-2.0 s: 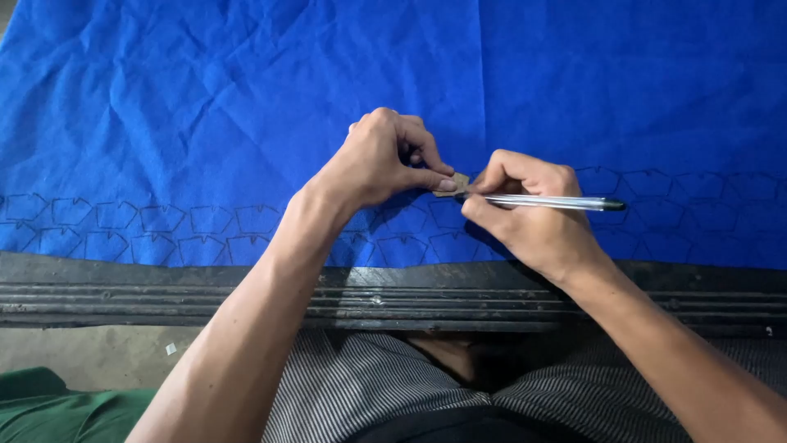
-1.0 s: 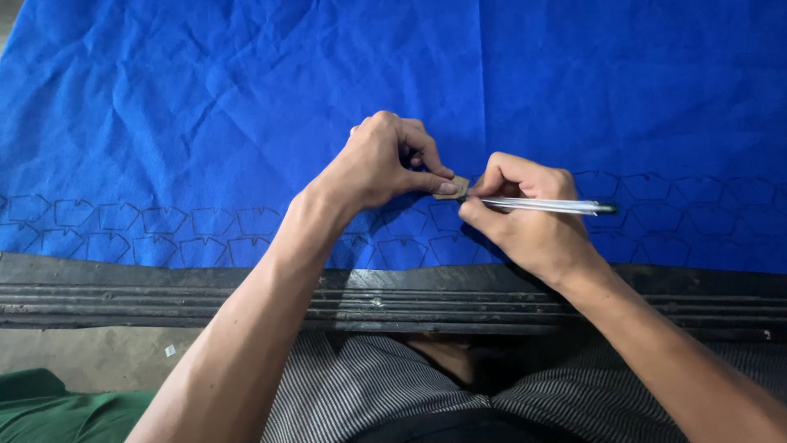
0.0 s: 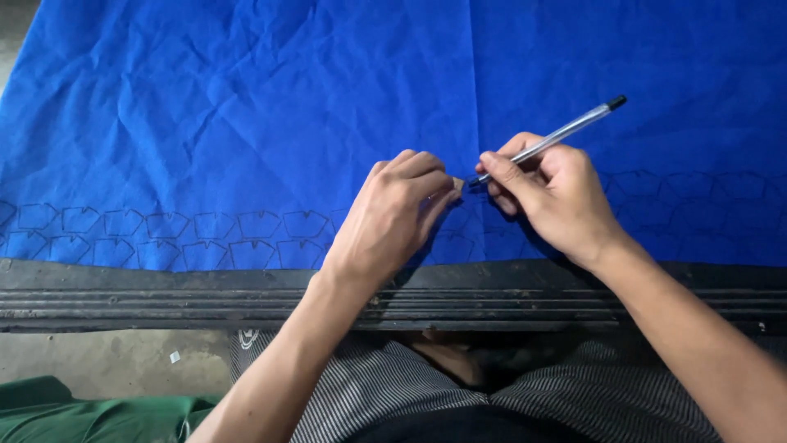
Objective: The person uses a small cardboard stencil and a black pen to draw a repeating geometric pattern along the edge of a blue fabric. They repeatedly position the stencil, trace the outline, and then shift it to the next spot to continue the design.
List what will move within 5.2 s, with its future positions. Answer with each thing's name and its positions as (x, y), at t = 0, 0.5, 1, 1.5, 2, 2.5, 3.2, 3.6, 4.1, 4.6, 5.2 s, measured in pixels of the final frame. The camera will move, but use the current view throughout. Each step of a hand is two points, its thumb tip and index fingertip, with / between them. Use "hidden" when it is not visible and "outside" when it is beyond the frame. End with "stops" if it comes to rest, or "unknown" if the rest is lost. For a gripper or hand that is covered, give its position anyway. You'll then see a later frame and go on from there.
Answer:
clear pen with black cap: (547, 141) (554, 146) (538, 154) (541, 149) (541, 148) (539, 150) (540, 146) (536, 149) (539, 149) (535, 119) (521, 138)
left hand: (464, 190)/(450, 200) (452, 193)/(443, 208) (418, 205)/(451, 195) (411, 212)/(449, 199) (414, 211)/(451, 198) (415, 208)/(452, 199) (414, 210)/(447, 203) (416, 211)/(449, 201) (419, 206)/(452, 200) (422, 215)/(454, 192) (426, 215)/(458, 182)
right hand: (484, 158)/(482, 174) (485, 156)/(488, 174) (470, 173)/(480, 193) (474, 166)/(484, 187) (473, 164)/(483, 183) (471, 173)/(480, 191) (472, 164)/(483, 181) (470, 171)/(482, 189) (472, 162)/(485, 183) (470, 139)/(476, 155) (456, 158)/(462, 167)

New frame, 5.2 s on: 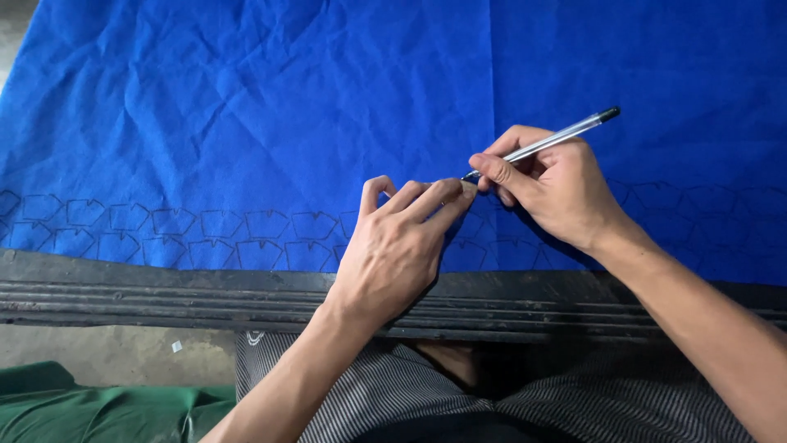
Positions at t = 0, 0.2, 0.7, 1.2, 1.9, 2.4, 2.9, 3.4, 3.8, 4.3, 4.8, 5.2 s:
clear pen with black cap: (541, 145) (539, 146) (545, 140) (547, 136) (545, 132) (541, 144) (550, 135) (516, 115) (510, 122) (514, 126) (512, 124) (494, 114)
right hand: (472, 163)/(478, 173) (471, 162)/(480, 180) (478, 158)/(488, 176) (482, 153)/(487, 176) (480, 153)/(492, 179) (475, 163)/(492, 180) (489, 149)/(506, 177) (454, 140)/(473, 165) (450, 152)/(473, 173) (450, 153)/(474, 175) (450, 152)/(473, 173) (443, 157)/(466, 171)

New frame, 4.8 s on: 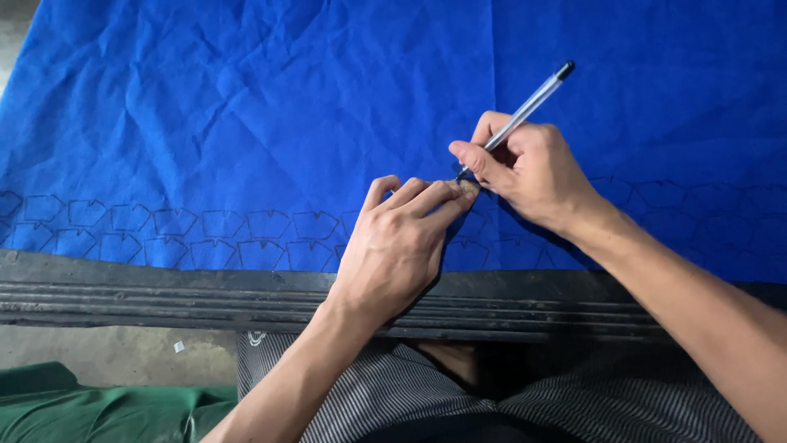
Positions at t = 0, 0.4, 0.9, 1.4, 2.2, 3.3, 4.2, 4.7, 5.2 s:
clear pen with black cap: (515, 122) (497, 112) (485, 103) (491, 108) (528, 94) (484, 111) stops
left hand: (444, 218)/(475, 193) (450, 216)/(474, 196) (447, 215)/(474, 196) (446, 216)/(475, 194) (447, 217)/(476, 195) (452, 246)/(469, 192) stops
right hand: (453, 150)/(476, 171) (446, 155)/(469, 169) (444, 148)/(469, 160) (445, 152)/(471, 164) (461, 123)/(479, 146) (430, 148)/(452, 167) (430, 151)/(454, 166) (431, 154)/(452, 165) (439, 146)/(470, 159)

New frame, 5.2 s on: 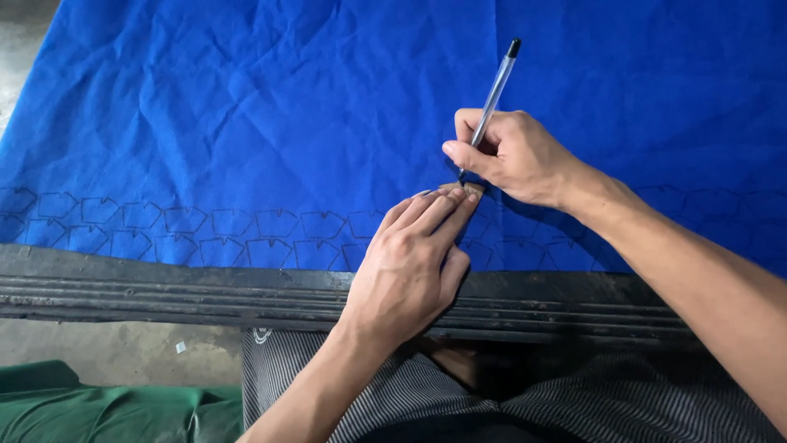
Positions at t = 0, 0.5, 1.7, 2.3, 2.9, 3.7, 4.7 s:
clear pen with black cap: (489, 112) (489, 117) (526, 180) (514, 246) (477, 250) (473, 242) (468, 250)
small cardboard stencil: (469, 191) (470, 189) (462, 195) (463, 194) (453, 195) (449, 192) (449, 190)
left hand: (458, 245)/(477, 193) (458, 246)/(477, 195) (462, 195)/(466, 182) (460, 195)/(469, 173) (460, 200)/(463, 176) (451, 197)/(453, 177) (453, 192)/(458, 177)
right hand: (445, 149)/(475, 162) (435, 157)/(462, 170) (476, 195)/(501, 175) (465, 222)/(472, 213) (448, 220)/(462, 224) (444, 211)/(464, 221) (440, 213)/(458, 226)

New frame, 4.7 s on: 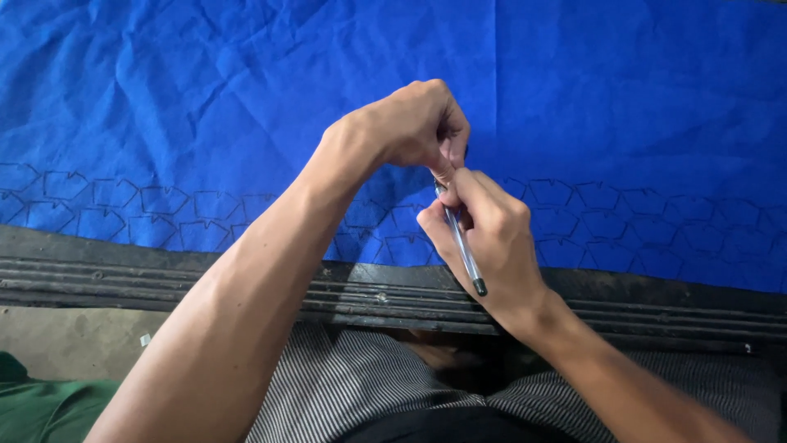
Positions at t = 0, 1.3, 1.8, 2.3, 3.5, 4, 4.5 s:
clear pen with black cap: (461, 242) (463, 255) (469, 249) (472, 245) (573, 163) (587, 160) (544, 162)
small cardboard stencil: (441, 183) (440, 184) (441, 183) (442, 183) (402, 120) (413, 134) (411, 149)
blue fabric: (413, 119) (413, 119) (413, 119) (413, 119) (413, 119) (396, 113) (393, 116)
left hand: (445, 186)/(451, 170) (452, 188)/(451, 175) (452, 188)/(451, 173) (455, 193)/(452, 174) (400, 126)/(412, 106) (408, 140)/(423, 121) (404, 143)/(422, 126)
right hand: (435, 204)/(452, 217) (446, 209)/(464, 235) (444, 204)/(470, 232) (443, 202)/(473, 228) (509, 164)/(502, 149) (528, 151)/(520, 147) (473, 179)/(474, 177)

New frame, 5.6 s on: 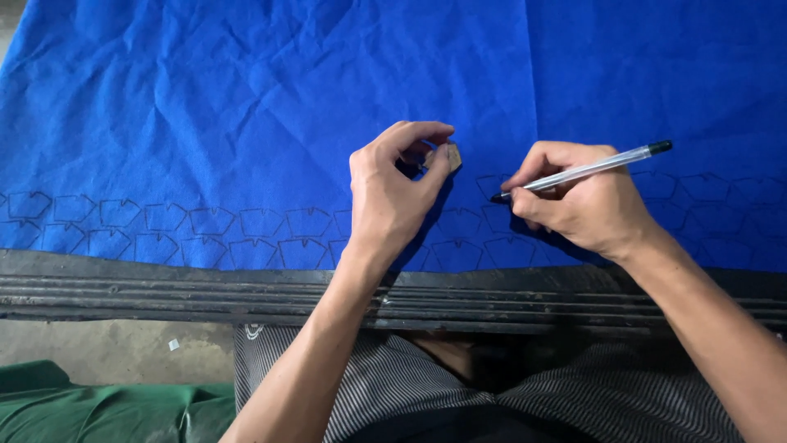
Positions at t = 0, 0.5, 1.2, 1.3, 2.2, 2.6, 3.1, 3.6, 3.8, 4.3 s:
clear pen with black cap: (582, 171) (584, 169) (608, 135) (594, 150) (621, 169) (606, 142) (626, 158) (620, 162) stops
small cardboard stencil: (448, 159) (451, 158) (452, 168) (449, 174) (452, 172) (457, 190) (451, 182) (457, 175) stops
left hand: (447, 149)/(454, 136) (448, 150)/(457, 136) (452, 155)/(452, 121) (448, 160)/(450, 128) (468, 182)/(458, 159) (488, 196)/(465, 190) (474, 188)/(475, 172) (471, 180)/(471, 163) stops
right hand: (502, 195)/(512, 193) (502, 197)/(517, 195) (535, 127)/(528, 116) (528, 157)/(525, 126) (538, 165)/(548, 163) (536, 151)/(529, 157) (541, 175)/(551, 175) (536, 177)/(550, 176) (540, 178)/(554, 180) (540, 175)/(555, 181)

